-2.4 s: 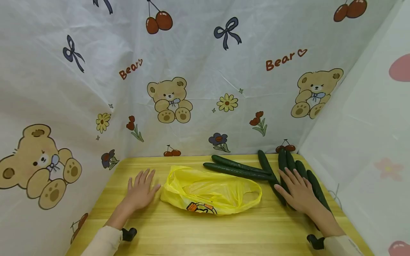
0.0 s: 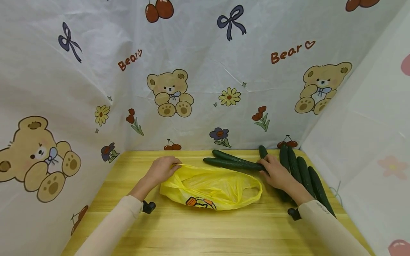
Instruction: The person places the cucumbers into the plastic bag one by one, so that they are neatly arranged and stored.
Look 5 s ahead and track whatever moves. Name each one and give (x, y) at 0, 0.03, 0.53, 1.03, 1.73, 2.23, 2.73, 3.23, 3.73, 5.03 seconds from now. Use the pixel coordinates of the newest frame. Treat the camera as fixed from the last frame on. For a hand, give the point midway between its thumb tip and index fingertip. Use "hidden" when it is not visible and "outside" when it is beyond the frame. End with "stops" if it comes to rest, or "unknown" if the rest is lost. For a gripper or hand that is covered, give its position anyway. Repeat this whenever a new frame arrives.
long green cucumber: (236, 165) (236, 164) (236, 163) (237, 161) (244, 159) (239, 162) (229, 167) (218, 172) (217, 175) (216, 180)
right hand: (262, 168) (262, 167) (258, 165) (257, 160) (269, 159) (268, 161) (257, 165) (240, 169) (237, 171) (237, 176)

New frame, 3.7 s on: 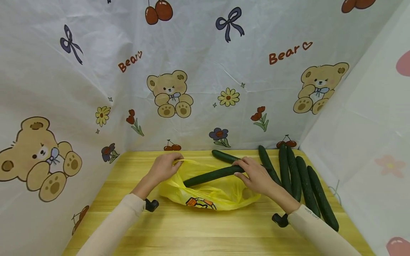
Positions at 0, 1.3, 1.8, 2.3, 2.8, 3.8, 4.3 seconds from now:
long green cucumber: (217, 174) (215, 179) (215, 182) (215, 183) (218, 182) stops
left hand: (185, 163) (189, 164) (189, 165) (188, 165) (188, 165) (190, 167) (192, 171)
right hand: (236, 171) (236, 175) (241, 178) (244, 184) (251, 185) (257, 186) (262, 170)

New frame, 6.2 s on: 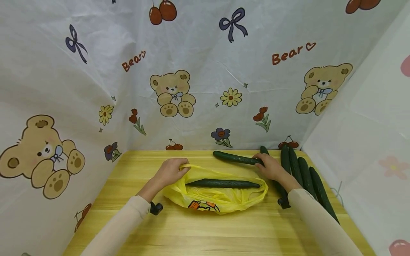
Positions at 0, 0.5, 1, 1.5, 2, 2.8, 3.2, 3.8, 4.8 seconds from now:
green cucumber: (240, 159) (242, 158) (249, 161) (247, 163) (241, 166) (219, 175) (208, 175) (207, 174) (205, 172)
left hand: (192, 170) (192, 170) (193, 168) (193, 166) (192, 165) (194, 163) (195, 162) stops
right hand: (257, 161) (260, 158) (270, 160) (273, 162) (267, 164) (240, 168) (222, 170) stops

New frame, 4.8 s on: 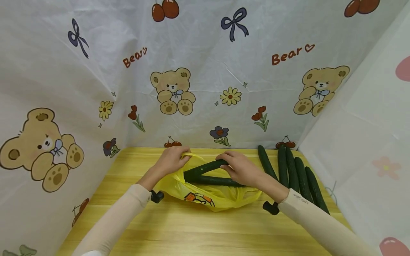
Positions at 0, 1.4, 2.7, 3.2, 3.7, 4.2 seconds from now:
green cucumber: (204, 169) (194, 175) (204, 187) stops
right hand: (220, 165) (207, 172) (242, 165) (273, 176) stops

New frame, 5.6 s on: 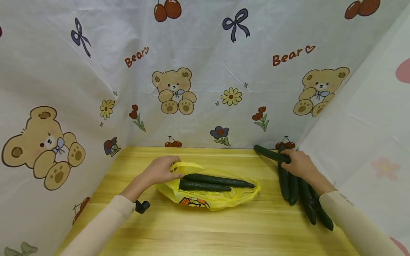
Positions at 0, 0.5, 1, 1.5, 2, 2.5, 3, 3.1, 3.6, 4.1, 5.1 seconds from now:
green cucumber: (275, 156) (276, 156) (277, 155) (279, 159) (280, 165) (276, 176) (268, 181) (265, 182) (246, 183) (226, 179) (196, 176)
left hand: (183, 173) (177, 174) (177, 173) (176, 171) stops
right hand: (285, 159) (286, 158) (289, 156) (293, 160) (296, 165) (292, 175) (284, 180) (281, 180) (262, 179) (244, 176) (201, 175)

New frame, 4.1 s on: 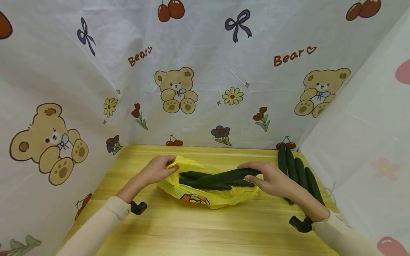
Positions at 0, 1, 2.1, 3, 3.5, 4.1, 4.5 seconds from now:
green cucumber: (227, 176) (197, 174) (192, 179) (203, 184) stops
green cucumber: (315, 188) (315, 188) (315, 188) (315, 188) (315, 188) (315, 188) (316, 196)
left hand: (177, 169) (177, 166) (177, 165) (178, 166) (179, 167) (177, 167) (180, 162)
right hand: (244, 174) (202, 173) (197, 178) (210, 173) (250, 173) (314, 195) (326, 205)

